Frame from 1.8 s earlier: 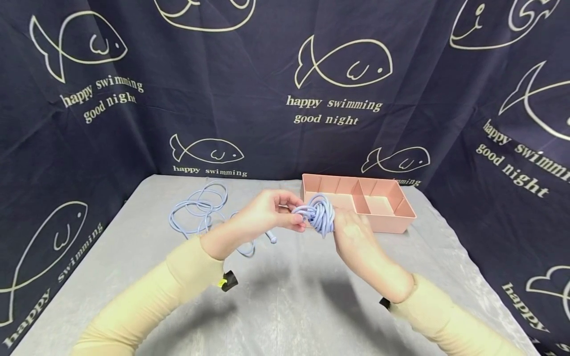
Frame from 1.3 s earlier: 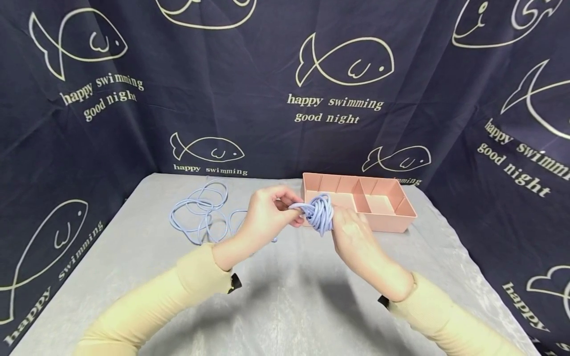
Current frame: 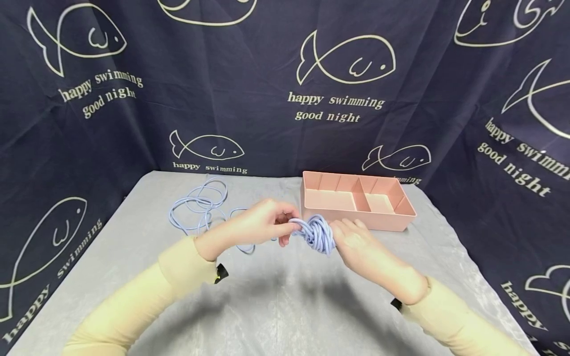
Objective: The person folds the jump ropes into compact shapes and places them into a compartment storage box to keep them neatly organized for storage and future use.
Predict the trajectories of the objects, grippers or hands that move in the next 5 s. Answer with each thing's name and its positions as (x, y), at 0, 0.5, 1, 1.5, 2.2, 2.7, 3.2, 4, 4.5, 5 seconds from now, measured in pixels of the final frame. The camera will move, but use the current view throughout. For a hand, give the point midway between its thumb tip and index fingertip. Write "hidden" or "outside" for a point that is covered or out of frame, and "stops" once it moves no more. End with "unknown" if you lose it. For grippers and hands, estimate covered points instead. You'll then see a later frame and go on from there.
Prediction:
light blue jump rope: (318, 234) (315, 240) (315, 252) (318, 247) (326, 243) (325, 238) (332, 220) (384, 177) (387, 182) (384, 187)
left hand: (303, 231) (304, 234) (300, 250) (306, 236) (311, 246) (303, 240) (304, 217) (280, 197) (273, 209) (274, 216)
right hand: (338, 238) (334, 236) (334, 245) (337, 243) (344, 238) (345, 234) (349, 222) (402, 187) (401, 195) (394, 195)

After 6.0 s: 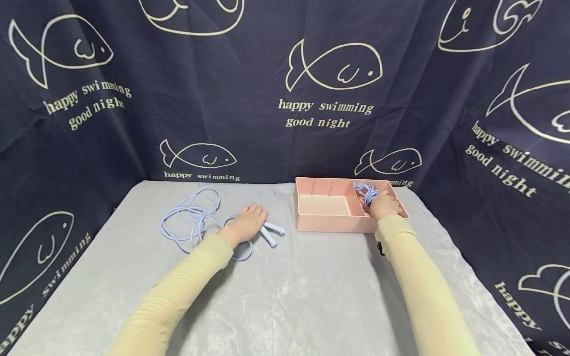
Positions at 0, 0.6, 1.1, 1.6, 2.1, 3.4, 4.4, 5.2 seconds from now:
light blue jump rope: (199, 219) (199, 219) (196, 221) (196, 224) (196, 231) (198, 240) (217, 240) (286, 244)
left hand: (269, 218) (268, 210) (271, 203) (276, 198) (290, 203) (307, 224) (288, 219) (280, 255)
right hand: (388, 199) (390, 188) (378, 173) (345, 174) (314, 208) (316, 211) (340, 200) (362, 189)

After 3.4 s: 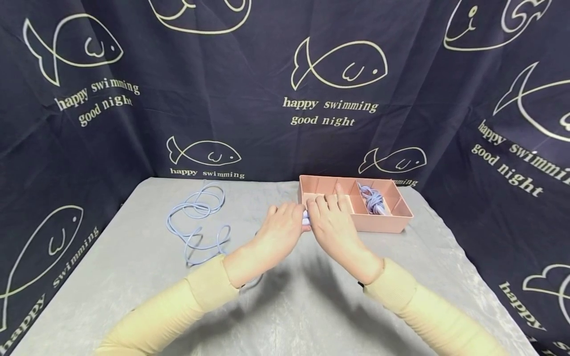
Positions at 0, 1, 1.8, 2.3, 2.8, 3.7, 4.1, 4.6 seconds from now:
light blue jump rope: (207, 229) (222, 231) (288, 238) (305, 213) (303, 219) (309, 216) (313, 209) (310, 200)
left hand: (310, 221) (292, 216) (284, 251) (303, 230) (305, 206) (301, 205) (301, 229) (305, 228)
right hand: (320, 208) (344, 198) (366, 187) (344, 201) (325, 206) (332, 207) (339, 199) (337, 195)

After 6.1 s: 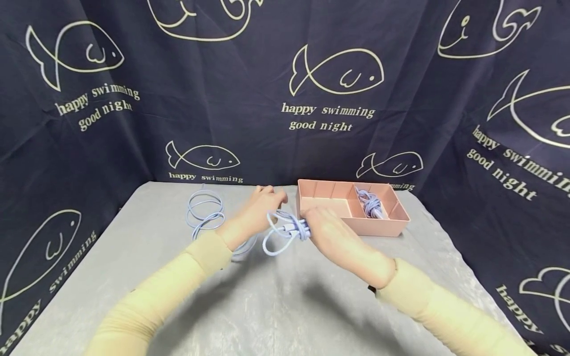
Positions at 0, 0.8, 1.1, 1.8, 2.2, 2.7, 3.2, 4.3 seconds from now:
light blue jump rope: (297, 229) (321, 187) (317, 193) (293, 237) (290, 254) (314, 219) (327, 184) (310, 214)
left hand: (285, 209) (291, 226) (293, 219) (298, 192) (289, 187) (274, 200) (291, 228) (301, 205)
right hand: (311, 224) (337, 190) (340, 194) (314, 227) (311, 241) (324, 214) (340, 184) (328, 210)

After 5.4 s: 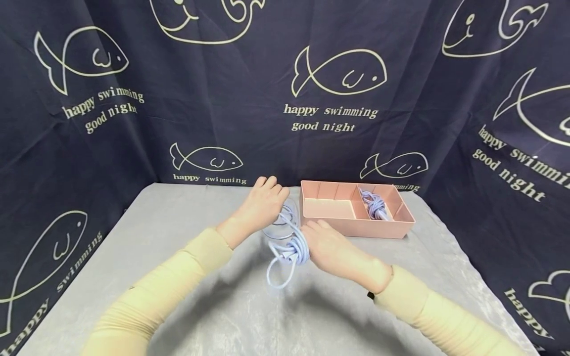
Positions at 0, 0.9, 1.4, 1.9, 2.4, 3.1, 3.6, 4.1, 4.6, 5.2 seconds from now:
light blue jump rope: (294, 247) (323, 189) (324, 185) (312, 208) (300, 242) (299, 250) (311, 222) (327, 190) (324, 198) (305, 233)
left hand: (285, 196) (290, 220) (296, 223) (299, 214) (297, 205) (298, 205) (296, 213) (300, 224) (306, 225) (297, 203)
right hand: (309, 243) (337, 190) (345, 185) (334, 206) (322, 230) (307, 248) (319, 224) (339, 194) (347, 201) (327, 226)

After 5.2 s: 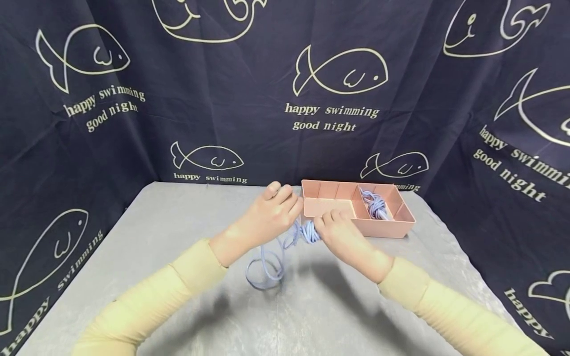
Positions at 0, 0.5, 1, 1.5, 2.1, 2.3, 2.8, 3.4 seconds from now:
light blue jump rope: (306, 232) (295, 272) (296, 251) (317, 204) (320, 192) (319, 194) (311, 212) (294, 258)
left hand: (298, 203) (299, 199) (298, 206) (300, 218) (303, 223) (305, 220) (302, 212) (294, 199)
right hand: (328, 225) (311, 258) (304, 252) (320, 212) (335, 201) (339, 205) (335, 210) (315, 244)

